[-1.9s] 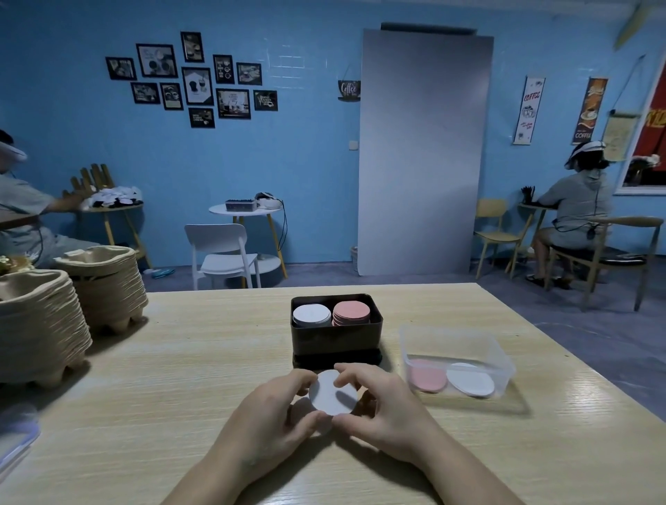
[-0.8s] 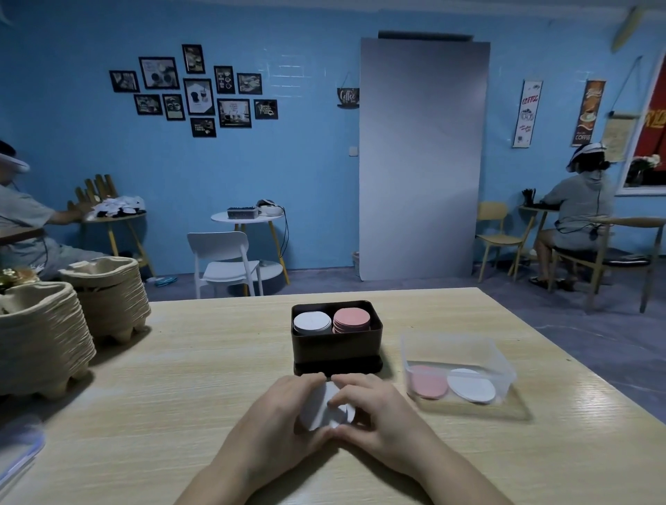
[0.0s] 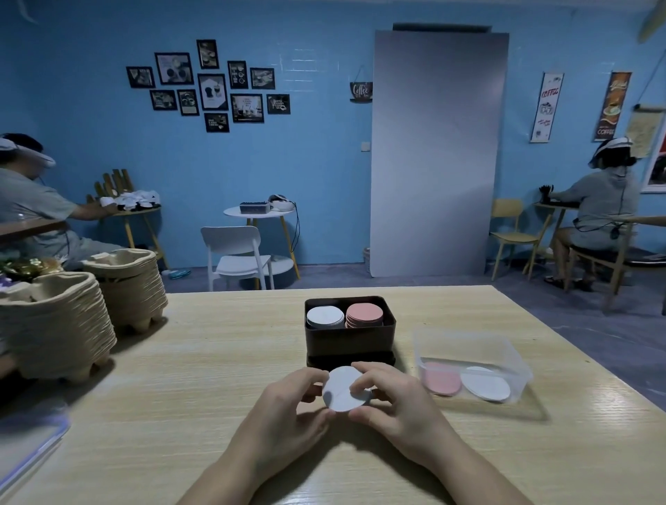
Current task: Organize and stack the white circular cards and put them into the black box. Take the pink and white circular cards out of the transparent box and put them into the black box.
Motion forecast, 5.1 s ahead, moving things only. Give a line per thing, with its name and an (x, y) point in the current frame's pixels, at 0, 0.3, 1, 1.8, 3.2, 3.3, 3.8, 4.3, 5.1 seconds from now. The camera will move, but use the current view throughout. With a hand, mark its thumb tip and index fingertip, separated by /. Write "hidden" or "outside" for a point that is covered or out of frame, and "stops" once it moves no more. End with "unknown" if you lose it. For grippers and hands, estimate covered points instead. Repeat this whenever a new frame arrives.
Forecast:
white circular cards: (346, 388) (344, 390) (343, 388) (326, 310) stops
pink circular card: (441, 379) (441, 379) (441, 379) hidden (443, 374) (443, 375) (441, 371) (448, 341) (374, 299)
left hand: (330, 415)/(332, 382) (327, 412)/(328, 399) (329, 407)/(328, 401) (309, 349)/(316, 325) (421, 383)/(431, 359) (420, 383)/(431, 359) (420, 379)/(433, 361) (422, 380)/(431, 359) (344, 345)/(348, 327)
right hand: (352, 411)/(357, 396) (348, 420)/(354, 400) (341, 412)/(353, 400) (321, 317)/(333, 310) (457, 377)/(437, 362) (457, 383)/(429, 362) (452, 373)/(433, 358) (454, 348)/(455, 339) (376, 308)/(386, 304)

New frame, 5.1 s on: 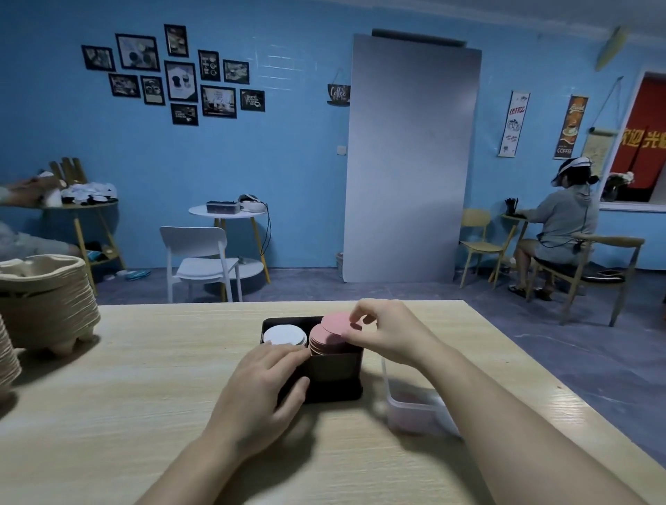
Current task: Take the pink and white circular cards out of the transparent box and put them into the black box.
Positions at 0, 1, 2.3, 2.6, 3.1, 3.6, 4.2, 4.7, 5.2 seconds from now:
pink circular card: (414, 414) (414, 414) (420, 375) (408, 347) (334, 325) (327, 331) stops
left hand: (303, 379)/(310, 355) (373, 396)/(389, 377) (384, 404)/(394, 387) (354, 384)/(363, 368) (299, 381)/(310, 358) (299, 385)/(309, 359) (405, 369)/(413, 370) (443, 392)/(451, 384) (433, 394)/(452, 393)
right hand: (342, 333)/(354, 327) (416, 370)/(409, 364) (434, 389)/(418, 362) (420, 362)/(411, 339) (332, 335)/(340, 321) (326, 340)/(337, 331) (466, 380)/(464, 377) (492, 403)/(487, 404) (492, 412)/(488, 404)

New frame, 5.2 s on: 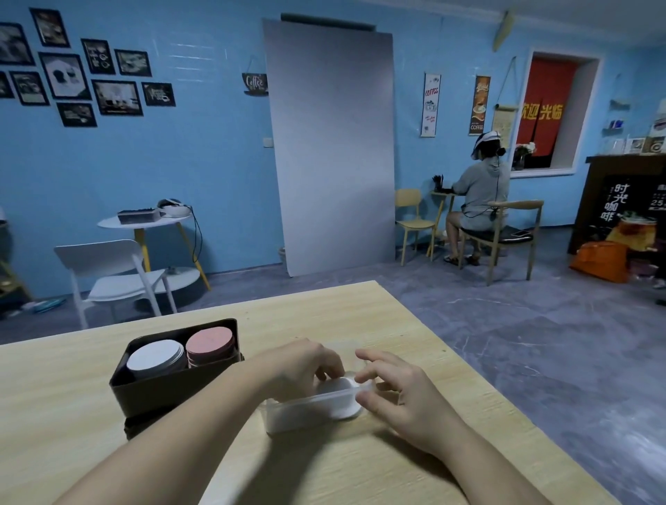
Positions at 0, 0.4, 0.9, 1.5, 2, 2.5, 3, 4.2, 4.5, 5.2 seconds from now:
white circular card: (339, 398) (337, 392) (339, 387) (294, 350) (181, 345) (155, 355) stops
white circular card: hidden hidden hidden (340, 391) (340, 391) (340, 391) (340, 391) (337, 393) (336, 377) (241, 336)
left hand: (318, 383)/(339, 378) (331, 382)/(345, 373) (330, 385)/(346, 371) (289, 369)/(293, 335) (180, 360)/(172, 343) (147, 368)/(143, 345) (147, 360)/(148, 339) (320, 381)/(343, 372) (331, 388)/(339, 361) (226, 352)/(230, 315)
right hand: (358, 393)/(354, 386) (356, 395)/(355, 388) (359, 393)/(359, 387) (352, 379)/(356, 382) (291, 388)/(304, 393) (276, 388)/(294, 395) (275, 388)/(292, 396) (364, 395)/(364, 390) (365, 395)/(364, 391) (288, 386)/(297, 383)

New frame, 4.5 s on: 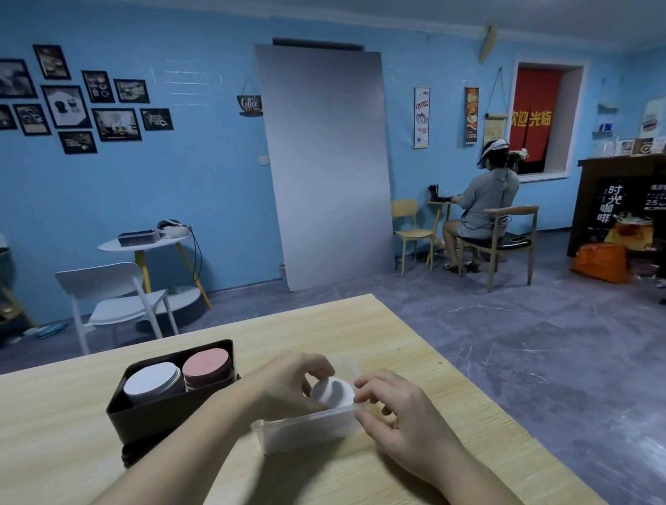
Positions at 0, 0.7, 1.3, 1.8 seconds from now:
white circular card: (333, 395) (236, 357) (158, 376) (158, 376)
left hand: (326, 406)/(333, 378) (219, 375)/(223, 338) (139, 388)/(136, 372) (141, 388)/(143, 374)
right hand: (358, 412)/(358, 408) (280, 407)/(290, 403) (211, 411)/(233, 411) (209, 410)/(231, 411)

